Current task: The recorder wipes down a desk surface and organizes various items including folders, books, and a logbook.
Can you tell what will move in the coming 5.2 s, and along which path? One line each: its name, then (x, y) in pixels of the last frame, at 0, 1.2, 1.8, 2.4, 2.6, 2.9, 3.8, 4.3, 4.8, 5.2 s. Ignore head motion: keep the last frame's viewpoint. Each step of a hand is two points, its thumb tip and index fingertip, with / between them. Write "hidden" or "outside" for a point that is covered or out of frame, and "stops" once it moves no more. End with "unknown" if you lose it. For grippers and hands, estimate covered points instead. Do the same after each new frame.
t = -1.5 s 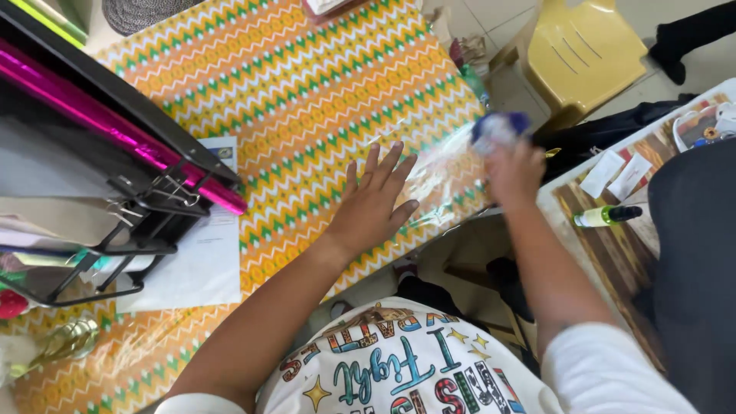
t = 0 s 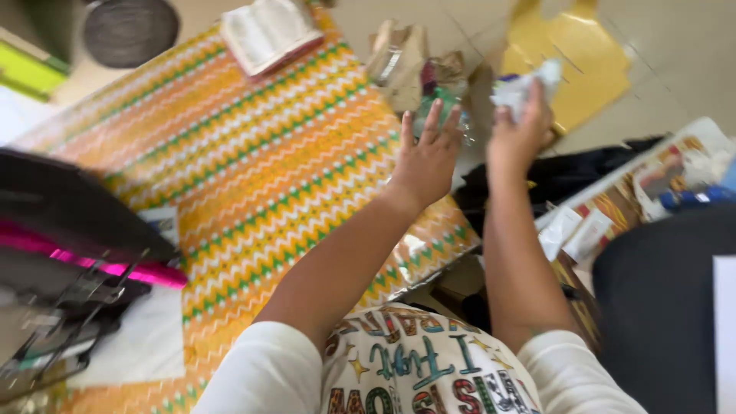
blue and grey cleaning cloth: (523, 90) (389, 128) stops
black mesh file organizer with books: (69, 270) (69, 270) (21, 227) (33, 227) (54, 225) (94, 219) (205, 147) (199, 156) (77, 223) (77, 223)
library logbook sign: hidden outside outside outside outside outside (58, 353) outside outside outside
left hand: (440, 162)/(464, 128) (62, 391)/outside (50, 300)/(3, 293) (76, 311)/(37, 301) (131, 320)/(83, 309) (209, 329)/(148, 315) (95, 342)/(90, 339) (3, 401)/outside (71, 382)/(16, 395) (61, 372)/(44, 369)
right hand: (497, 113)/(533, 82) (214, 275)/(199, 238) (148, 165)/(151, 141) (181, 180)/(171, 160) (228, 180)/(215, 161) (296, 179)/(285, 157) (334, 130)/(322, 117) (330, 136)/(316, 116) (275, 138)/(278, 81) (101, 359)/(98, 332)

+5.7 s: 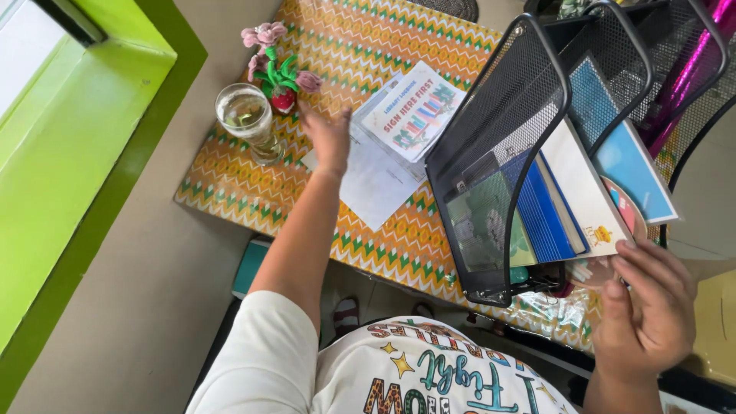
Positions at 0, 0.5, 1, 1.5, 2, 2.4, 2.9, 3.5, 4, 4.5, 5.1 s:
black mesh file organizer with books: (569, 161) (569, 161) (569, 161) (569, 161) (569, 161) (569, 161) (569, 161) (569, 161) (569, 161) (569, 161) (505, 175)
potted pink crochet flowers: (276, 72) (277, 58) (404, 36) (456, 58) (431, 109) stops
tall clear glass vase: (250, 121) (250, 121) (250, 121) (250, 121) (250, 121) (249, 101) (254, 101) (355, 48) (384, 18) (381, 53) (381, 53)
left hand: (350, 109)/(302, 100) (315, 115)/(291, 83) (396, 97)/(392, 71) (443, 125)/(447, 88) (332, 165)/(313, 155) (295, 119)/(231, 101) (281, 113)/(237, 89) (368, 71)/(337, 43) (391, 47)/(363, 21) (377, 79)/(335, 50) (434, 193)/(388, 89)
right hand: (607, 273)/(613, 265) (560, 272)/(567, 262) (521, 265)/(524, 253) (522, 268)/(522, 251) (534, 263)/(534, 248) (537, 261)/(536, 250) (546, 260)/(549, 252) (567, 273)/(571, 263) (570, 268)/(578, 255) (590, 242)/(611, 229) (587, 232)/(584, 228)

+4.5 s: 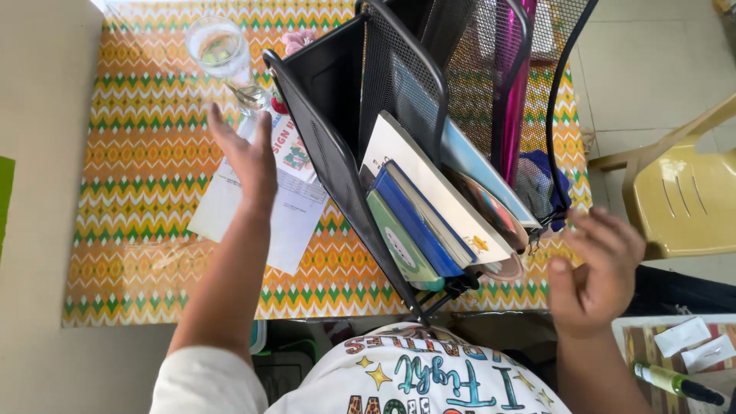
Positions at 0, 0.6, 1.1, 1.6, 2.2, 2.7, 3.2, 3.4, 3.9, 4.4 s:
black mesh file organizer with books: (431, 155) (447, 239) (385, 374) outside (105, 350) (142, 261) (108, 290) (90, 296) (37, 292) (63, 275)
left hand: (268, 117)/(207, 105) (370, 267)/(271, 160) (307, 401)/(202, 261) outside/(28, 402) outside outside (47, 397)/outside outside outside outside
right hand: (552, 248)/(568, 230) (547, 202)/(542, 197) (504, 271)/(499, 259) (375, 282)/(376, 260) (335, 237)/(326, 205) (336, 269)/(330, 247) (311, 240)/(298, 240) (302, 227)/(292, 229) (237, 195)/(228, 197) (234, 195)/(219, 188)

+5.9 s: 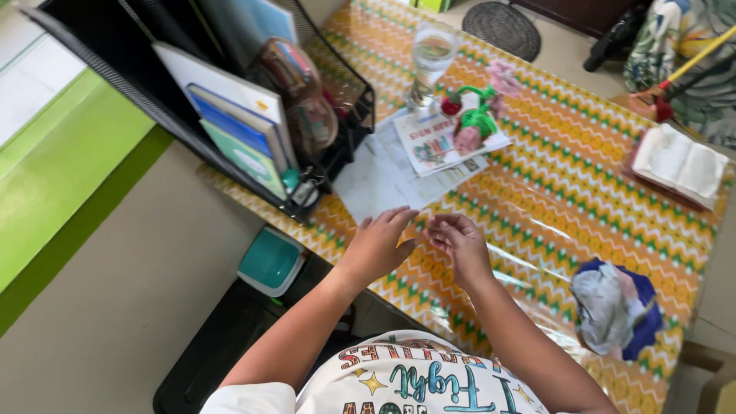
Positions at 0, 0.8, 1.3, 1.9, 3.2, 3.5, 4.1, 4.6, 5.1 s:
library logbook sign: (443, 138) (443, 138) (416, 124) (422, 133) (477, 221) (476, 222) (491, 211) (491, 224) (524, 209)
potted pink crochet flowers: (477, 112) (477, 112) (465, 104) (495, 120) (506, 114) stops
left hand: (412, 244)/(415, 209) (413, 180)/(411, 152) (413, 179)/(411, 172) (394, 189)/(395, 186) (448, 249)/(435, 197) (454, 263)/(442, 199) (488, 250)/(485, 240) (469, 219)/(457, 220) (453, 237)/(443, 199)
right hand: (444, 224)/(440, 218) (471, 226)/(470, 218) (447, 150)/(480, 123) (487, 139)/(494, 123) (486, 256)/(483, 248) (477, 255)/(479, 250) (468, 262)/(478, 265) (478, 264)/(482, 257) (516, 259)/(519, 252)

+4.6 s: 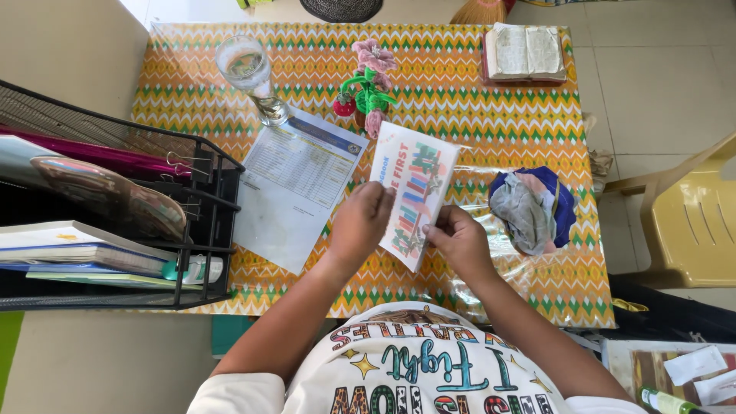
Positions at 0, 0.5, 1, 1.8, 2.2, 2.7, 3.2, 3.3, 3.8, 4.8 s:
library logbook sign: (412, 193) (436, 161) (433, 151) (438, 157) (415, 165) (416, 175) (413, 183) (416, 185) (429, 210) (425, 215)
left hand: (394, 196)/(385, 202) (391, 218)/(365, 188) (395, 217)/(377, 200) (386, 206)/(387, 199) (366, 200)/(364, 197) (368, 215)/(364, 212) (367, 227)/(367, 221) (366, 228)/(367, 220) (366, 226)/(362, 223) (361, 228)/(361, 223)
right hand: (427, 228)/(428, 219) (456, 205)/(456, 197) (438, 196)/(440, 182) (431, 202)/(434, 187) (459, 202)/(479, 182) (462, 210)/(474, 195) (468, 216)/(472, 200) (467, 217)/(472, 205) (469, 220)/(471, 211) (470, 224)/(473, 217)

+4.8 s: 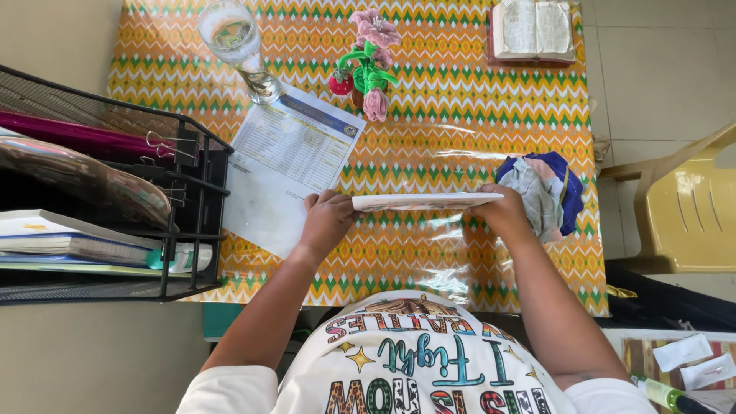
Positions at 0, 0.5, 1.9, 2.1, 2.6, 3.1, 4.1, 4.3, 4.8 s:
library logbook sign: (425, 202) (429, 205) (439, 161) (442, 159) (440, 164) (441, 165) (439, 161) (440, 158) (437, 155)
potted pink crochet flowers: (368, 69) (368, 69) (574, 152) (492, 207) (486, 195) (536, 104) (488, 108) (487, 100) (487, 100)
left hand: (360, 215)/(360, 211) (359, 215)/(359, 213) (374, 181)/(374, 180) (378, 179)/(377, 176) (379, 181)/(379, 176) (377, 181)/(378, 176) (374, 185)/(372, 179) (375, 183)/(373, 177) (375, 181)/(371, 171)
right hand: (470, 210)/(473, 203) (426, 133)/(424, 103) (547, 185)/(569, 135) (495, 207)/(502, 180) (486, 202)/(492, 170) (551, 105)/(534, 104) (520, 114)/(524, 99) (521, 145)/(522, 130) (486, 154)/(487, 144)

